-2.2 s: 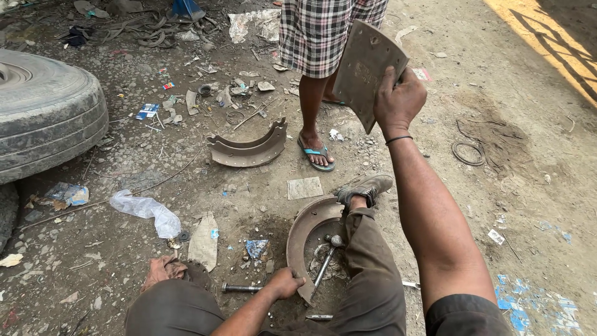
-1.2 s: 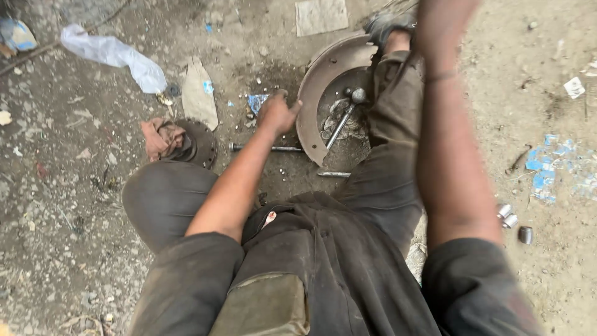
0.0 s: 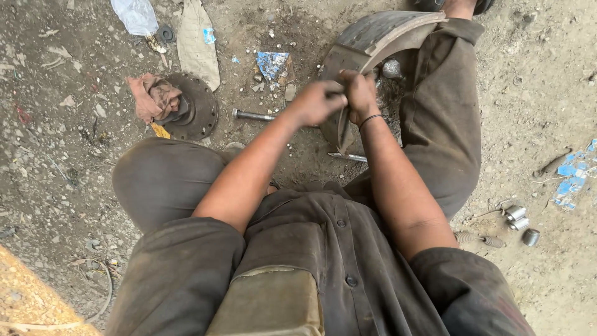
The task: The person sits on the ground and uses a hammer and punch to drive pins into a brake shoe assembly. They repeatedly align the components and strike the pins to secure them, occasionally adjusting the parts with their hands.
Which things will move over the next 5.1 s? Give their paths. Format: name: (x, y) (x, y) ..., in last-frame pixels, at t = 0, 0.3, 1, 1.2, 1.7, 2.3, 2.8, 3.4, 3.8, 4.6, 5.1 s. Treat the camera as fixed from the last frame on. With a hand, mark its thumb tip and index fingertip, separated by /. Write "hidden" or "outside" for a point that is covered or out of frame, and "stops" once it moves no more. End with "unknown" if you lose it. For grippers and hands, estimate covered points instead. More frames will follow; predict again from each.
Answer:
rusty curved brake shoe: (366, 51) (353, 61) (350, 46) (358, 56) (359, 61) (358, 64) (357, 66) (355, 71) (347, 72) stops
dark steel punch with shiny head: hidden hidden (356, 67) (365, 133) (368, 139) (355, 138) (360, 142) (377, 140) (354, 137) (338, 132) (348, 137)
left hand: (343, 101)/(339, 89) (306, 67)/(304, 74) (330, 62)/(327, 65) (343, 85)/(340, 82) (337, 95)/(339, 87) (331, 103)/(339, 84) (334, 103)/(339, 82) (304, 65)/(302, 57) (277, 70)/(259, 64) (277, 78)/(256, 70) (275, 79)/(256, 69)
right hand: (346, 70)/(365, 66) (352, 93)/(352, 81) (344, 96)/(351, 92) (347, 92)/(348, 89) (350, 91)/(347, 92) (354, 95)/(352, 91) (346, 91)/(349, 93) (361, 89)/(361, 89) (353, 91)/(349, 91) (346, 94)/(354, 94) (361, 89)/(359, 89)

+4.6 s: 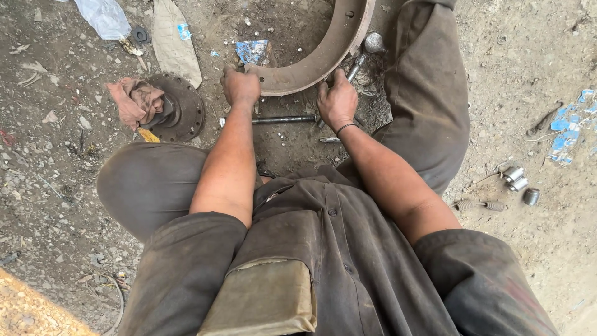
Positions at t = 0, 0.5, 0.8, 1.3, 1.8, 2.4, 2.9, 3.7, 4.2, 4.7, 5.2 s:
rusty curved brake shoe: (326, 58) (324, 60) (324, 61) (322, 62) (331, 58) (331, 45) (283, 50) (278, 47) stops
metal ball-peen hammer: (355, 68) (355, 68) (355, 68) (355, 68) (355, 68) (355, 68) (355, 68) (349, 73) (354, 78) (363, 56) (333, 74)
dark steel punch with shiny head: (321, 121) (332, 125) (338, 127) (335, 136) (336, 135) (337, 134) (308, 109) (251, 61) stops
left hand: (254, 73)/(232, 67) (252, 75)/(232, 67) (253, 74)/(230, 67) (250, 73)/(221, 69) (249, 29)/(240, 34) (261, 5)/(247, 8) (246, 50)/(241, 50) (263, 48)/(263, 58) stops
right hand: (324, 82)/(332, 80) (340, 75)/(339, 75) (331, 80)/(328, 83) (320, 91)/(316, 95) (364, 51)/(366, 59) (329, 82)/(326, 88) (304, 88)/(309, 86) (330, 104)/(337, 104) (344, 103)/(355, 100) (363, 78)/(362, 81) (344, 113)/(349, 118)

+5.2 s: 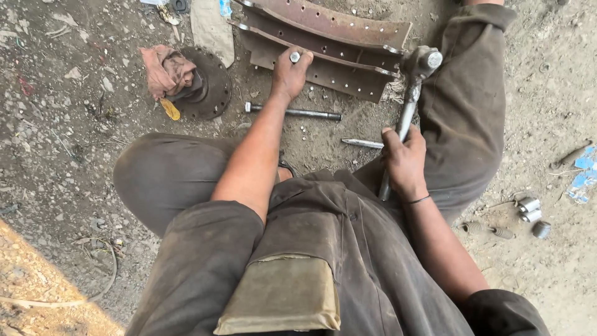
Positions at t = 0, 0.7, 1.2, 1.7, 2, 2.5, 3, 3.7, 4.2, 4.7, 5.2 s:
metal ball-peen hammer: (412, 95) (370, 106) (409, 97) (317, 109) (350, 103) stops
dark steel punch with shiny head: (295, 59) (295, 59) (307, 66) (295, 56) (268, 58) (284, 57) stops
left hand: (309, 54)/(307, 60) (310, 54)/(304, 66) (319, 59)/(311, 65) (309, 55)/(307, 60) (277, 48)/(280, 63) (296, 44)/(293, 61) (297, 46)/(294, 64) stops
right hand: (387, 128)/(389, 134) (358, 146)/(365, 149) (393, 134)/(399, 126) (333, 132)/(339, 139) (349, 123)/(356, 134) (346, 125)/(356, 135) (345, 127)/(354, 135) stops

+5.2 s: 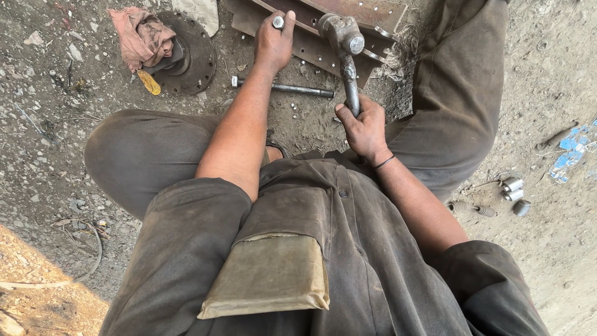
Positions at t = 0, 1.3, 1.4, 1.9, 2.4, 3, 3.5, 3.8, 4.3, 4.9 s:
rusty curved brake shoe: (312, 21) (312, 21) (312, 21) (312, 21) (312, 21) (319, 22) (326, 22) (342, 42) (336, 58) (334, 57)
metal ball-peen hammer: (348, 71) (434, 60) (403, 59) (321, 56) (383, 21) (378, 54) (387, 44) (385, 45) (377, 52) (385, 50)
dark steel punch with shiny head: (278, 24) (293, 22) (296, 21) (292, 3) (213, 22) (235, 25) (257, 29) (272, 31) (263, 80) (268, 120)
left hand: (290, 14)/(288, 32) (305, 17)/(298, 26) (306, 15)/(299, 25) (302, 8)/outside (218, 14)/(228, 25) unknown
right hand: (338, 106)/(346, 113) (391, 86)/(398, 88) (490, 73)/(479, 69) (316, 94)/(325, 99) (372, 59)/(379, 71) (371, 77)/(382, 87) (375, 79)/(395, 75) (377, 82)/(394, 74) (375, 79)/(386, 72) (380, 68)/(384, 67)

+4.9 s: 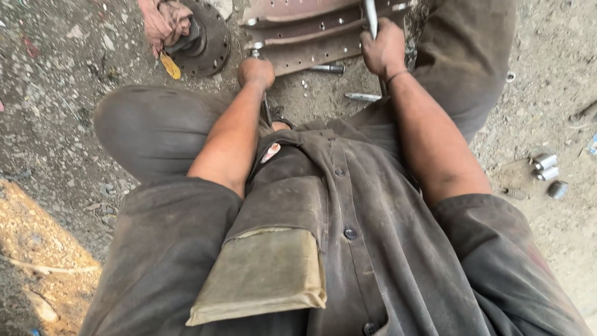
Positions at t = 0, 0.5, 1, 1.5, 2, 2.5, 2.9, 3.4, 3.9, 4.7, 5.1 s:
rusty curved brake shoe: (325, 30) (323, 28) (322, 27) (316, 23) (316, 23) (316, 23) (311, 23) (329, 10) (317, 24) (309, 25) (309, 25)
metal ball-peen hammer: (370, 14) (348, 21) (354, 29) (410, 43) (406, 34) (381, 56) (391, 44) (372, 64) (410, 1) (362, 72) (361, 72)
dark steel punch with shiny head: (265, 101) (267, 102) (266, 100) (316, 38) (322, 39) (331, 48) outside (203, 21) (178, 24) (284, 10) (281, 19)
left hand: (264, 65)/(262, 75) (271, 69)/(268, 76) (280, 68)/(273, 75) (327, 43)/(329, 43) (326, 48)/(332, 46) (334, 56)/(333, 55) outside/(320, 7) (265, 37)/(255, 15) outside (295, 6)/(296, 3) (290, 21)/(294, 17)
right hand: (366, 34)/(371, 33) (350, 55)/(358, 51) (353, 58)/(359, 56) (377, 62)/(387, 63) (381, 55)/(388, 53) (374, 65)/(379, 67) (381, 62)/(382, 72) (366, 81)/(373, 74) (397, 21)/(408, 11) (349, 94)/(366, 69) (347, 95)/(365, 74)

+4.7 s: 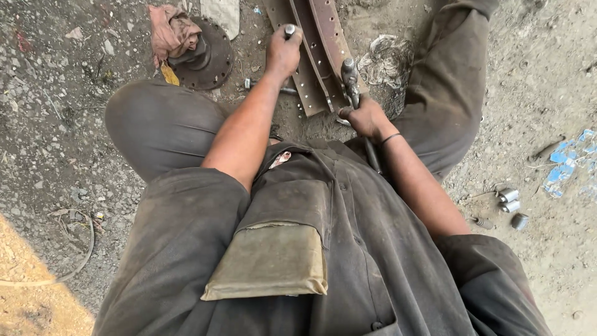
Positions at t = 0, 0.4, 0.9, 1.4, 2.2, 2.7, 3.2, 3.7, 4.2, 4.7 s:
metal ball-peen hammer: (354, 93) (353, 94) (354, 94) (352, 93) (355, 94) (368, 26) (339, 92) (385, 48) (379, 79) (372, 84)
dark steel punch with shiny head: (289, 33) (285, 41) (284, 45) (284, 43) (287, 45) (301, 60) (287, 64) (293, 25) (311, 41) (308, 40)
left hand: (299, 30)/(300, 29) (293, 43)/(297, 40) (292, 48)/(294, 41) (292, 49)/(296, 43) (295, 48)/(298, 47) (305, 66)/(304, 61) (298, 64)/(297, 65) (303, 23)/(298, 31) (320, 42)/(317, 46) (319, 43)/(317, 48)
right hand: (341, 111)/(357, 92) (340, 111)/(356, 96) (339, 112)/(356, 96) (339, 111)/(356, 96) (342, 110)/(355, 101) (361, 53)/(366, 39) (335, 97)/(345, 102) (371, 64)/(376, 72) (367, 96)/(372, 101) (359, 101)/(366, 106)

